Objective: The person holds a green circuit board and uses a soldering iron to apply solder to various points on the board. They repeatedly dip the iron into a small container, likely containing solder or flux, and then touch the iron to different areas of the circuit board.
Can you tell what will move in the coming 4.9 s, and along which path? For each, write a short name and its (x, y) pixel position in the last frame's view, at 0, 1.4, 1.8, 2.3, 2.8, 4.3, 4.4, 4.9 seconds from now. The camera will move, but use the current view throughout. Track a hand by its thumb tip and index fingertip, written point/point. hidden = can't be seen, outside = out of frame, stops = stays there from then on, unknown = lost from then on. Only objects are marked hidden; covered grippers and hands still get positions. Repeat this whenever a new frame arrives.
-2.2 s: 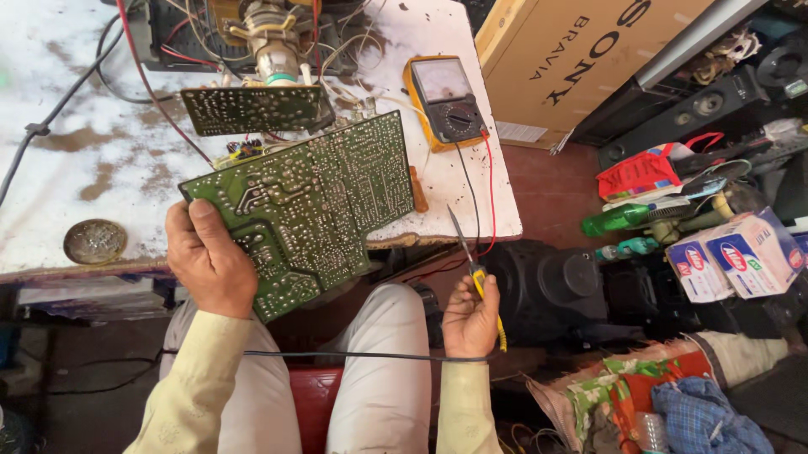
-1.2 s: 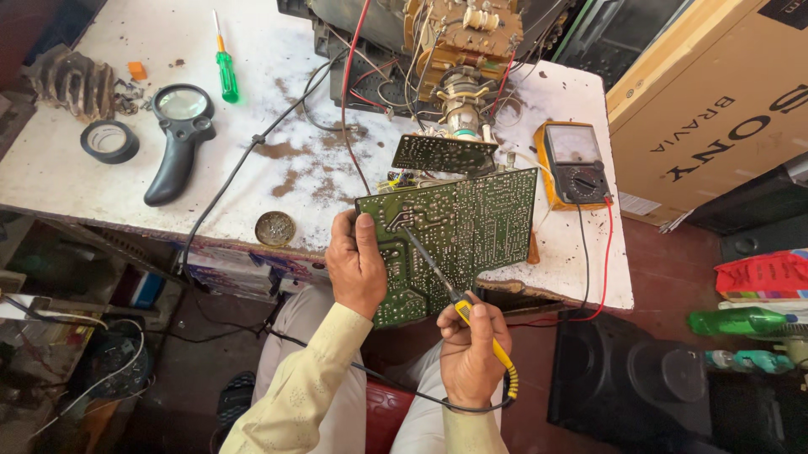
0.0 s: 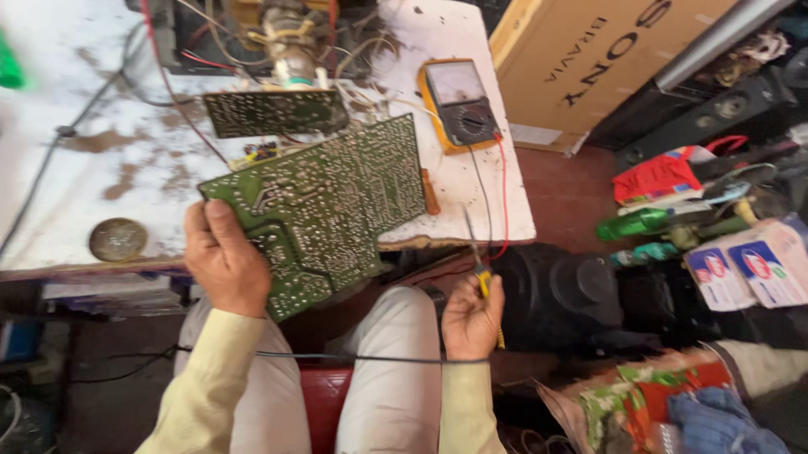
yellow-handled soldering iron: (484, 277) (354, 287) (370, 271) (363, 290) (497, 279) (356, 280) (353, 282) (475, 279)
left hand: (216, 204)/(231, 212) (228, 198)/(238, 196) (227, 198)/(237, 197) (224, 200)/(232, 194) (215, 202)/(231, 217) (225, 199)/(235, 195) stops
right hand: (503, 269)/(483, 271) (362, 293)/(363, 275) (390, 269)/(375, 268) (380, 295)/(375, 280) (517, 272)/(501, 266) (374, 279)/(362, 277) (370, 284)/(362, 275) (490, 277)/(476, 280)

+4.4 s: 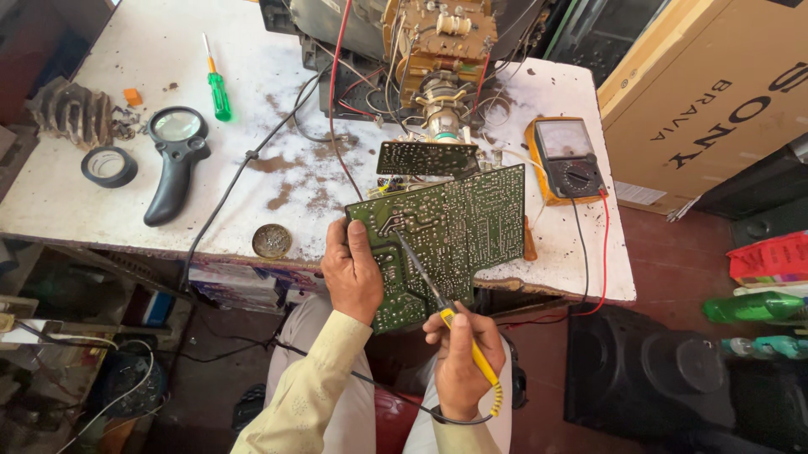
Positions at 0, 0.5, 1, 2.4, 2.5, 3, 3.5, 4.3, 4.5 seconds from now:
yellow-handled soldering iron: (447, 314) (563, 335) (446, 319) (472, 320) (507, 329) (479, 320) (455, 314) stops
right hand: (463, 318)/(456, 309) (580, 337)/(564, 336) (450, 330)/(454, 317) (493, 329)/(486, 324) (531, 334)/(519, 334) (503, 323)/(493, 321) (475, 318)/(465, 309) stops

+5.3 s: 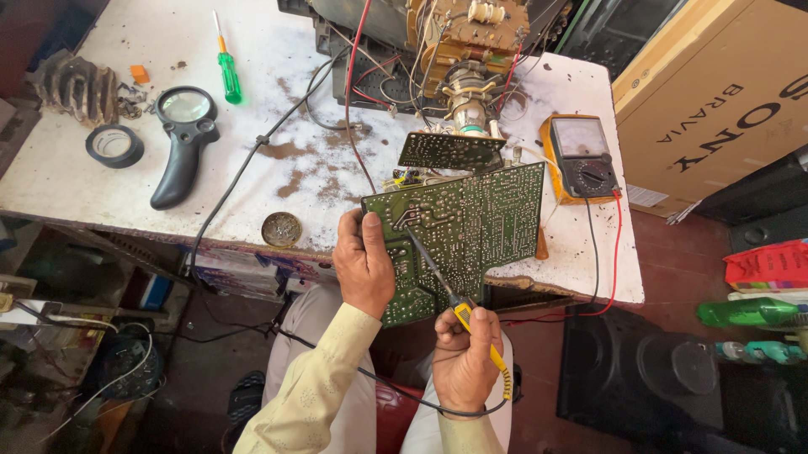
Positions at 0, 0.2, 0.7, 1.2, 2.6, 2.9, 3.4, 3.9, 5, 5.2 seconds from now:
large green circuit board: (452, 236) (450, 236) (442, 239) (436, 236) (450, 235) stops
yellow-handled soldering iron: (461, 310) (458, 310) (517, 334) (585, 342) (458, 307) (459, 309) (451, 319) (566, 330) (449, 311) (456, 313)
left hand: (371, 214)/(373, 216) (371, 215)/(373, 214) (362, 216)/(362, 218) (358, 217)/(361, 232) (368, 214)/(370, 212) stops
right hand: (483, 312)/(467, 314) (478, 314)/(463, 316) (543, 336)/(524, 334) (609, 343)/(589, 338) (479, 308)/(464, 311) (478, 309)/(467, 312) (469, 325)/(463, 318) (576, 333)/(558, 332) (467, 313)/(454, 315) (474, 316)/(463, 317)

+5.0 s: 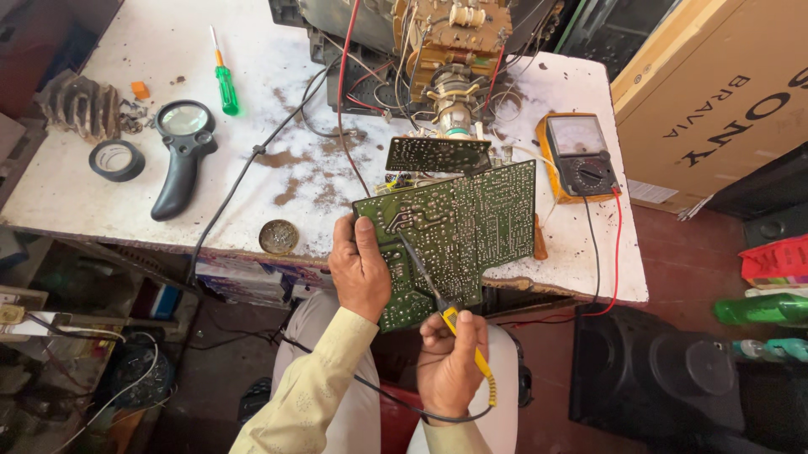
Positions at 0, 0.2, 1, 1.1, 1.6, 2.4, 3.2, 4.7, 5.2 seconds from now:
yellow-handled soldering iron: (449, 315) (456, 317) (448, 318) (447, 319) (572, 331) (457, 304) (460, 315) (455, 305) (454, 304)
right hand: (468, 317)/(455, 319) (475, 320)/(463, 320) (464, 319)/(455, 316) (468, 324)/(461, 320) (583, 335)/(567, 333) (478, 303)/(466, 309) (480, 319)/(469, 317) (476, 305)/(459, 309) (476, 304)/(462, 308)

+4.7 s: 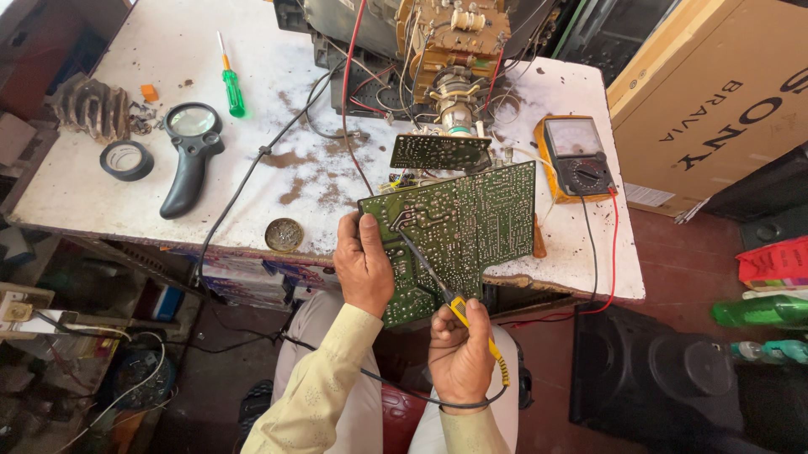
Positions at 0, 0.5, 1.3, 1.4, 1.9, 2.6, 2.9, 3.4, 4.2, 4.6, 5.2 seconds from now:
yellow-handled soldering iron: (457, 304) (456, 303) (452, 311) (451, 312) (578, 332) (467, 304) (465, 301) (457, 304) (572, 334) (470, 303) (462, 299)
right hand: (477, 303)/(461, 307) (477, 303)/(464, 307) (469, 311)/(459, 316) (470, 314)/(461, 317) (601, 331)/(582, 331) (488, 307)/(480, 309) (485, 301)/(472, 305) (477, 303)/(462, 306) (589, 336)/(573, 335) (492, 305)/(481, 306) (482, 299)/(471, 303)

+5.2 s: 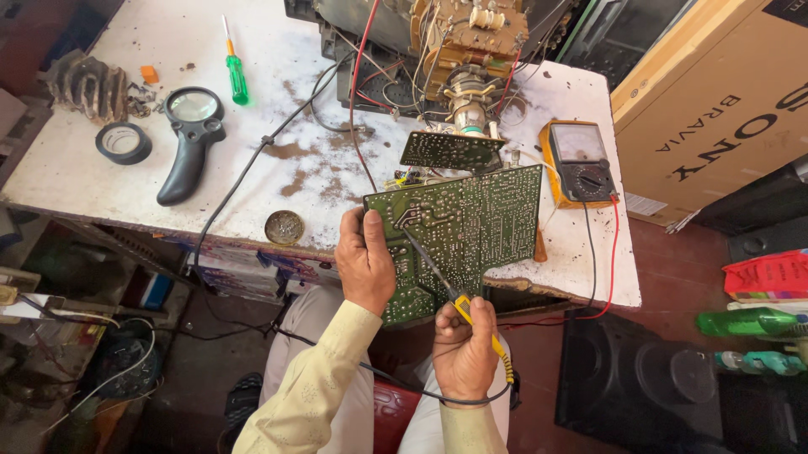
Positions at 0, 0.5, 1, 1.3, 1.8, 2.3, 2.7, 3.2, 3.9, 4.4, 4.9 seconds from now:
yellow-handled soldering iron: (461, 301) (460, 302) (450, 311) (447, 317) (570, 333) (467, 298) (465, 301) (466, 308) (577, 331) (487, 286) (482, 292)
left hand: (371, 212)/(374, 213) (371, 213)/(375, 215) (372, 213)/(374, 214) (369, 212)/(372, 212) (369, 214)/(371, 212) (371, 214)/(373, 213) (372, 214)/(374, 213) (372, 213)/(374, 213) (373, 208)/(372, 206) (366, 194)/(374, 205) (364, 186)/(391, 190)
right hand: (481, 302)/(469, 305) (480, 302)/(467, 306) (468, 310)/(457, 316) (468, 324)/(460, 324) (579, 336)/(563, 336) (488, 298)/(479, 303) (484, 299)/(472, 305) (487, 309)/(478, 313) (593, 334)/(578, 330) (510, 284)/(504, 290) (502, 290)/(494, 298)

